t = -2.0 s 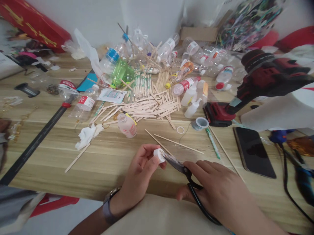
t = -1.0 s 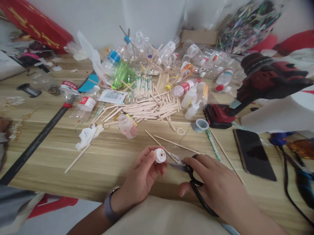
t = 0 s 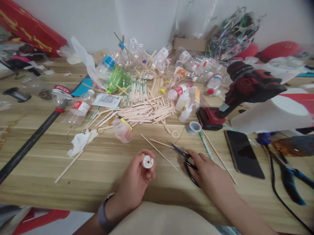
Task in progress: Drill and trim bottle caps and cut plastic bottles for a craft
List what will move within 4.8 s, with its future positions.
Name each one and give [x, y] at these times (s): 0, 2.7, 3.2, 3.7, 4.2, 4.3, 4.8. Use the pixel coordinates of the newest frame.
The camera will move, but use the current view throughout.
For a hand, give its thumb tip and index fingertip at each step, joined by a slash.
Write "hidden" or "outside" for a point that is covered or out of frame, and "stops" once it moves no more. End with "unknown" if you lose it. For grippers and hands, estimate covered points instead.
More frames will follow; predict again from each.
white bottle cap with a hole: [148, 162] [150, 161] [156, 164] [154, 158] [156, 160] [158, 162] [150, 155]
black scissors: [187, 160] [188, 159] [185, 160] [187, 158] [174, 156] [177, 154] [173, 168]
left hand: [149, 152]/[151, 159] [150, 150]/[154, 157] [159, 163]/[159, 156] [158, 158]/[157, 152] [160, 158]/[162, 156] [160, 158]/[162, 157] [146, 152]/[154, 150]
right hand: [188, 158]/[186, 151] [265, 136]/[251, 142] [190, 168]/[183, 159] [178, 170]/[178, 149] [159, 157]/[160, 151] [165, 154]/[164, 148] [172, 171]/[169, 165]

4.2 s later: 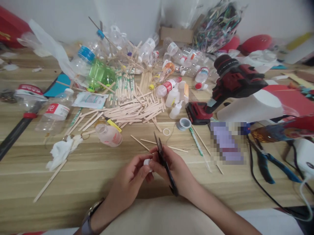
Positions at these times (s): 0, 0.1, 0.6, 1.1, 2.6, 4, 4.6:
white bottle cap with a hole: [148, 164] [150, 166] [141, 161] [139, 163] [138, 165] stops
black scissors: [164, 163] [167, 161] [164, 179] [161, 185] [162, 189] [159, 185] [155, 182]
left hand: [152, 162]/[154, 158] [151, 163]/[154, 159] [135, 160]/[144, 154] [140, 166]/[140, 157] [131, 165]/[140, 159] [131, 157]/[144, 160] [136, 156]/[145, 161]
right hand: [151, 161]/[151, 154] [157, 156]/[155, 150] [164, 174]/[162, 166] [164, 176]/[165, 171] [163, 184]/[165, 166] [161, 188]/[166, 165] [167, 171]/[168, 157]

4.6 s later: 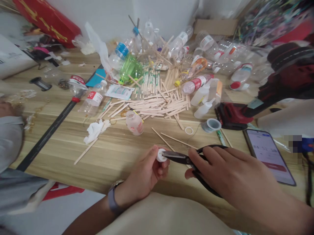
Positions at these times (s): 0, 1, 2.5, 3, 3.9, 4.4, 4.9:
white bottle cap with a hole: [161, 155] [163, 158] [165, 160] [165, 160] [134, 154] [123, 141] [123, 141]
black scissors: [192, 163] [193, 160] [199, 162] [197, 167] [188, 138] [183, 130] [198, 151]
small pink-labelled drink bottle: [134, 123] [134, 123] [134, 123] [134, 123] [134, 123] [134, 123] [142, 141]
left hand: [162, 144]/[166, 152] [163, 148]/[165, 163] [161, 149]/[171, 160] [161, 149]/[167, 161] [138, 149]/[136, 150] [133, 137]/[125, 126] [142, 135]/[148, 136]
right hand: [194, 165]/[192, 154] [196, 160]/[195, 153] [193, 174]/[195, 155] [189, 177]/[197, 162] [191, 138]/[186, 134] [183, 132]/[176, 123] [193, 148]/[187, 132]

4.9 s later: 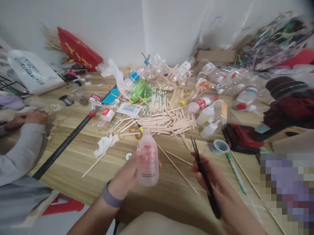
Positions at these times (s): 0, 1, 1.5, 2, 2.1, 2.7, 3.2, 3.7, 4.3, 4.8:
black scissors: [204, 175] [205, 186] [206, 192] [217, 188] [221, 183] [220, 185] [216, 205] [211, 208] [210, 204] [206, 193]
small pink-labelled drink bottle: [148, 160] [110, 160] [105, 142] [113, 142] [131, 157] [162, 179] [165, 178] [161, 181] [162, 185] [163, 185]
left hand: [148, 154]/[153, 154] [117, 154]/[116, 148] [100, 148]/[103, 141] [121, 138]/[118, 127] [134, 151]/[137, 146] [168, 176]/[167, 165] [163, 172]/[163, 156] [166, 176]/[169, 169] [161, 173]/[168, 169] [161, 173]/[167, 167]

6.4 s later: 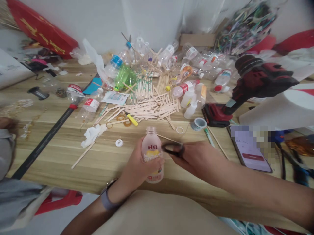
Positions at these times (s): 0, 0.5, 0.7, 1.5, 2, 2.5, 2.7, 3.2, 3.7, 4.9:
black scissors: [178, 150] [180, 155] [183, 151] [186, 153] [179, 146] [181, 154] [183, 152] [183, 152] [177, 145] [177, 150]
small pink-labelled drink bottle: [153, 156] [153, 156] [153, 153] [154, 152] [153, 152] [153, 154] [153, 152] [151, 149] [151, 151] [150, 152]
left hand: [164, 157]/[156, 144] [164, 156]/[156, 145] [165, 158]/[155, 143] [162, 151]/[156, 139] [154, 145]/[153, 135] [153, 143]/[156, 138] [155, 145]/[154, 137] [154, 145]/[151, 135] [153, 144]/[153, 137] [152, 137]/[158, 141]
right hand: [173, 154]/[178, 161] [175, 150]/[177, 157] [171, 148]/[178, 160] [171, 147]/[177, 161] [171, 148]/[178, 160] [173, 147]/[178, 156] [170, 148]/[176, 161] [167, 147]/[174, 161] [167, 146]/[174, 158] [171, 145]/[174, 153]

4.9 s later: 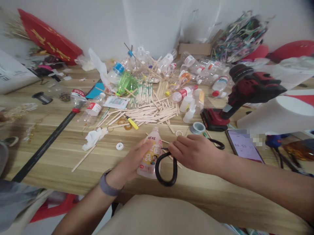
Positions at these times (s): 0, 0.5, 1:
black scissors: [176, 153] [175, 153] [190, 160]
small pink-labelled drink bottle: [150, 155] [152, 152] [146, 145]
left hand: [152, 140]/[158, 144] [155, 142]/[155, 138] [134, 134]/[153, 137]
right hand: [170, 148]/[174, 156] [169, 149]/[172, 159] [179, 153]/[185, 159]

